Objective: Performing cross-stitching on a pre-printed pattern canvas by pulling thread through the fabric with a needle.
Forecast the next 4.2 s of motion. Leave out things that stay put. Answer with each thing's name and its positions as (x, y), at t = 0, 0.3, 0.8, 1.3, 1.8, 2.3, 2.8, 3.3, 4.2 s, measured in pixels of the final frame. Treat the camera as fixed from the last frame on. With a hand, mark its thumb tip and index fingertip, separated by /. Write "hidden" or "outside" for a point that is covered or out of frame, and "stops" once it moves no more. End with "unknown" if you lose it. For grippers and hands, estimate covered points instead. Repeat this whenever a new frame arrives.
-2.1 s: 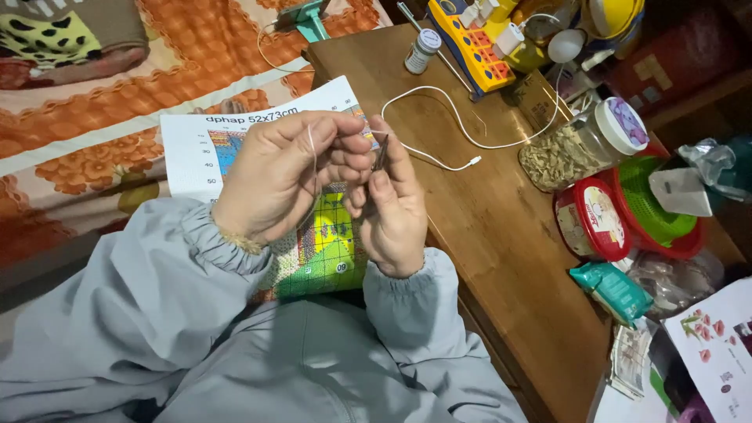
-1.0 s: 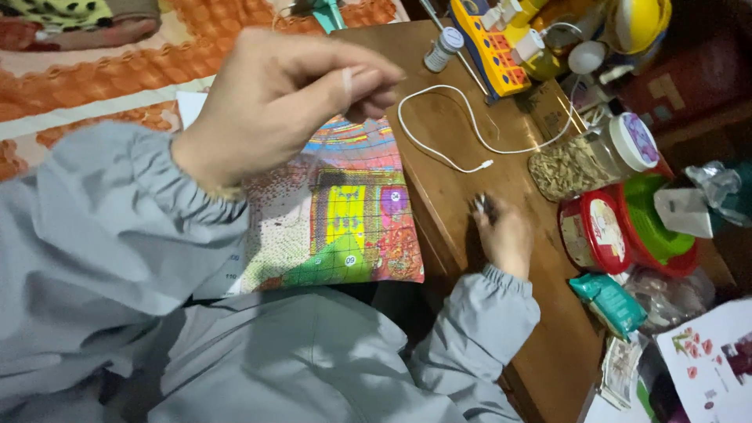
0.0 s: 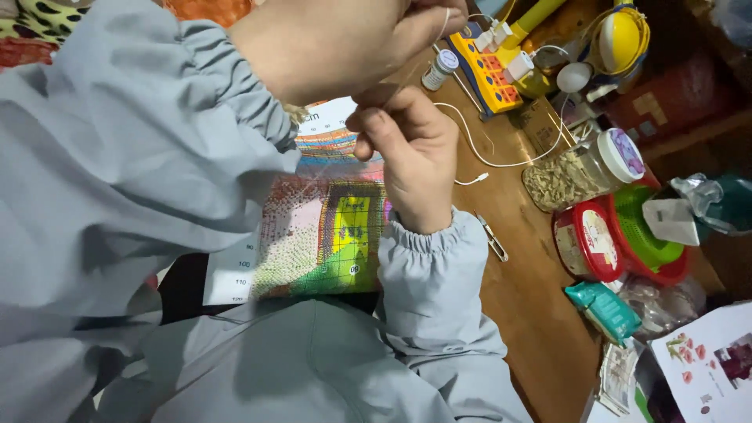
printed cross-stitch canvas: (313, 188) (313, 188) (313, 188) (307, 188) (306, 193) (303, 197) stops
needle with pale pink thread: (367, 106) (386, 113) (417, 177) (328, 247) (269, 268) (277, 239) (274, 240) (278, 244) (277, 248)
left hand: (454, 26)/(447, 40) (419, 22)/(415, 36) (316, 164)/(315, 140) (223, 218)/(214, 194) (266, 239)/(256, 216) (272, 242)/(266, 225) (269, 245)/(258, 226) (270, 255)/(260, 236) (271, 255)/(262, 232)
right hand: (368, 109)/(364, 109) (398, 111)/(386, 88) (432, 176)/(449, 175) (331, 250)/(333, 249) (280, 273)/(268, 268) (291, 245)/(276, 234) (293, 247)/(274, 237) (292, 243)/(278, 240) (289, 249)/(279, 243)

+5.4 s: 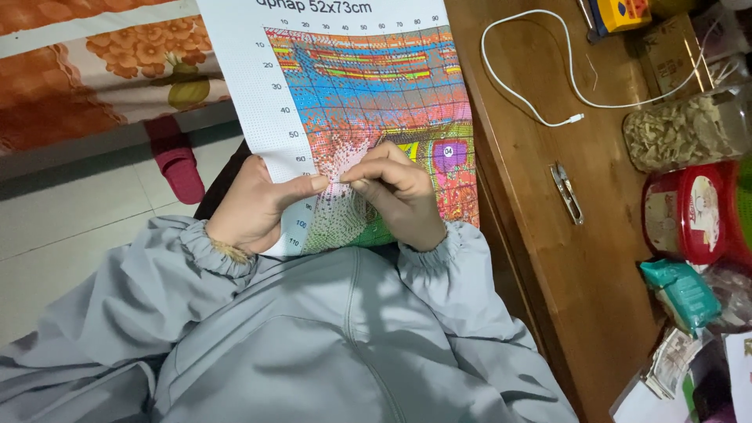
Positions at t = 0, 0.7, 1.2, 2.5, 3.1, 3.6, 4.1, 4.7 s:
needle with pale pink thread: (337, 181) (322, 173) (342, 176) (326, 187) (330, 177) (334, 179) (334, 180) (316, 177)
left hand: (339, 180)/(336, 150) (336, 183)/(332, 152) (328, 173)/(318, 152) (326, 173)/(315, 142) (329, 177)/(318, 145) (329, 180)/(320, 150) (335, 177)/(330, 149) (322, 178)/(316, 154)
right hand: (354, 180)/(345, 177) (332, 181)/(326, 171) (373, 166)/(360, 168) (345, 190)/(328, 185) (353, 184)/(333, 176) (349, 179)/(337, 175) (352, 178)/(341, 176) (323, 185)/(304, 180)

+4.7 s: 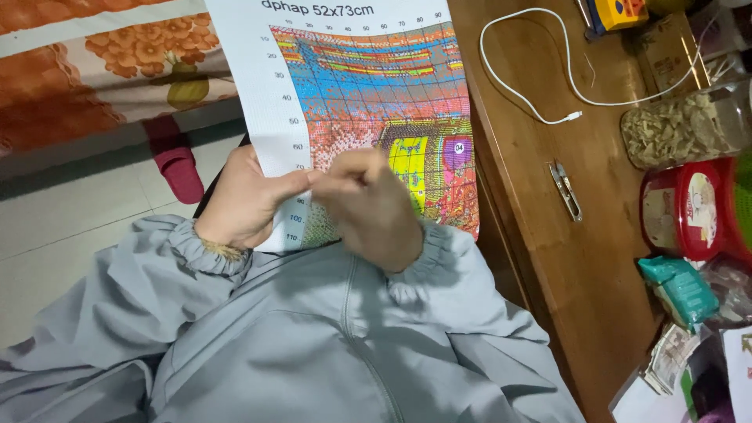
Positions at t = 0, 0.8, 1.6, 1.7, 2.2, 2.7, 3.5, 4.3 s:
needle with pale pink thread: (315, 176) (501, 138) (329, 180) (328, 178) (331, 181) (336, 181) (324, 155) (396, 153)
left hand: (322, 178)/(315, 154) (323, 174)/(313, 148) (328, 177)/(320, 144) (328, 177)/(319, 146) (329, 181)/(321, 150) (333, 179)/(328, 147) (317, 159)/(310, 139) (320, 158)/(312, 134)
right hand: (323, 185)/(303, 180) (556, 138)/(560, 128) (349, 186)/(333, 178) (349, 186)/(333, 177) (348, 185)/(334, 178) (355, 178)/(343, 178) (336, 173)/(329, 174) (426, 139)/(422, 140)

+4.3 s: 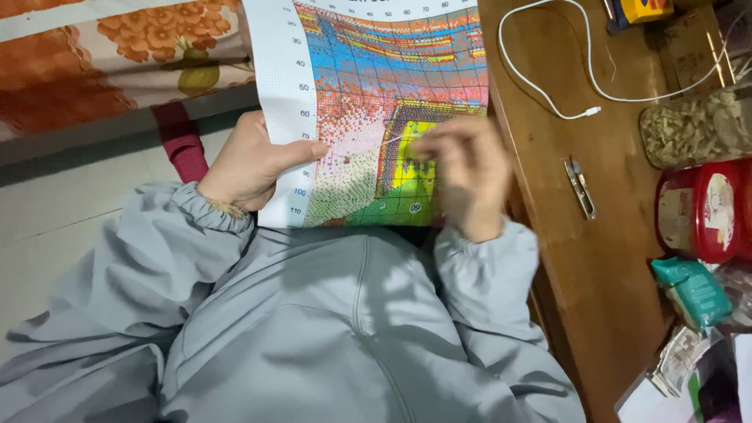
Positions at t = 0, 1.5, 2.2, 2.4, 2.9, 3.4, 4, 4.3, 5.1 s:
needle with pale pink thread: (409, 143) (339, 163) (335, 163) (323, 164) (383, 169) (488, 172) (393, 167) (333, 176) (336, 164)
left hand: (330, 147)/(322, 123) (337, 160)/(332, 130) stops
right hand: (441, 130)/(437, 131) (358, 159)/(342, 159) (342, 165)/(341, 151) (335, 165)/(326, 156) (422, 158)/(418, 156) (566, 162)/(574, 157) (420, 159)/(412, 161) (350, 180)/(337, 176) (356, 172)/(340, 165)

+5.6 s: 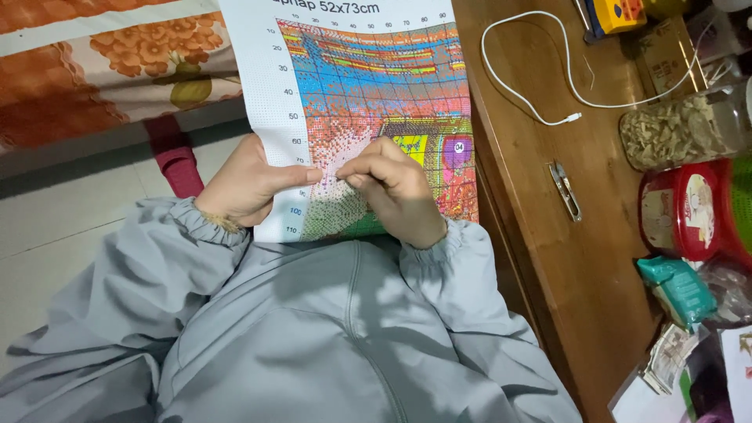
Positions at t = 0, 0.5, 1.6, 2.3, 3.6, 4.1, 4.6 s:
needle with pale pink thread: (334, 175) (327, 173) (303, 169) (488, 156) (337, 158) (334, 159) (343, 162)
left hand: (331, 172)/(327, 140) (328, 178)/(328, 143) (325, 173)/(322, 140) (316, 130)/(307, 111) (331, 159)/(324, 133) (331, 163)/(324, 137) (341, 161)/(330, 137)
right hand: (353, 172)/(340, 175) (328, 175)/(325, 165) (308, 173)/(301, 173) (559, 154)/(565, 151) (354, 162)/(341, 154) (354, 163)/(340, 156) (359, 158)/(346, 159)

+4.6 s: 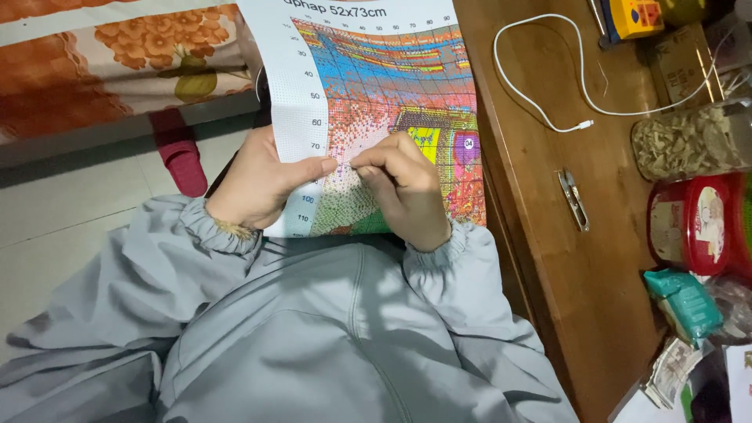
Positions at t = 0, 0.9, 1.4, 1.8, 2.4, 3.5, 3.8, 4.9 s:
needle with pale pink thread: (349, 166) (348, 168) (336, 170) (372, 167) (486, 134) (347, 172) stops
right hand: (366, 162)/(353, 162) (364, 165)/(352, 164) (344, 173)/(339, 155) (406, 157)/(400, 156) (554, 134)/(557, 132) (368, 179)/(352, 171) (365, 174)/(351, 172) (370, 170)/(355, 167)

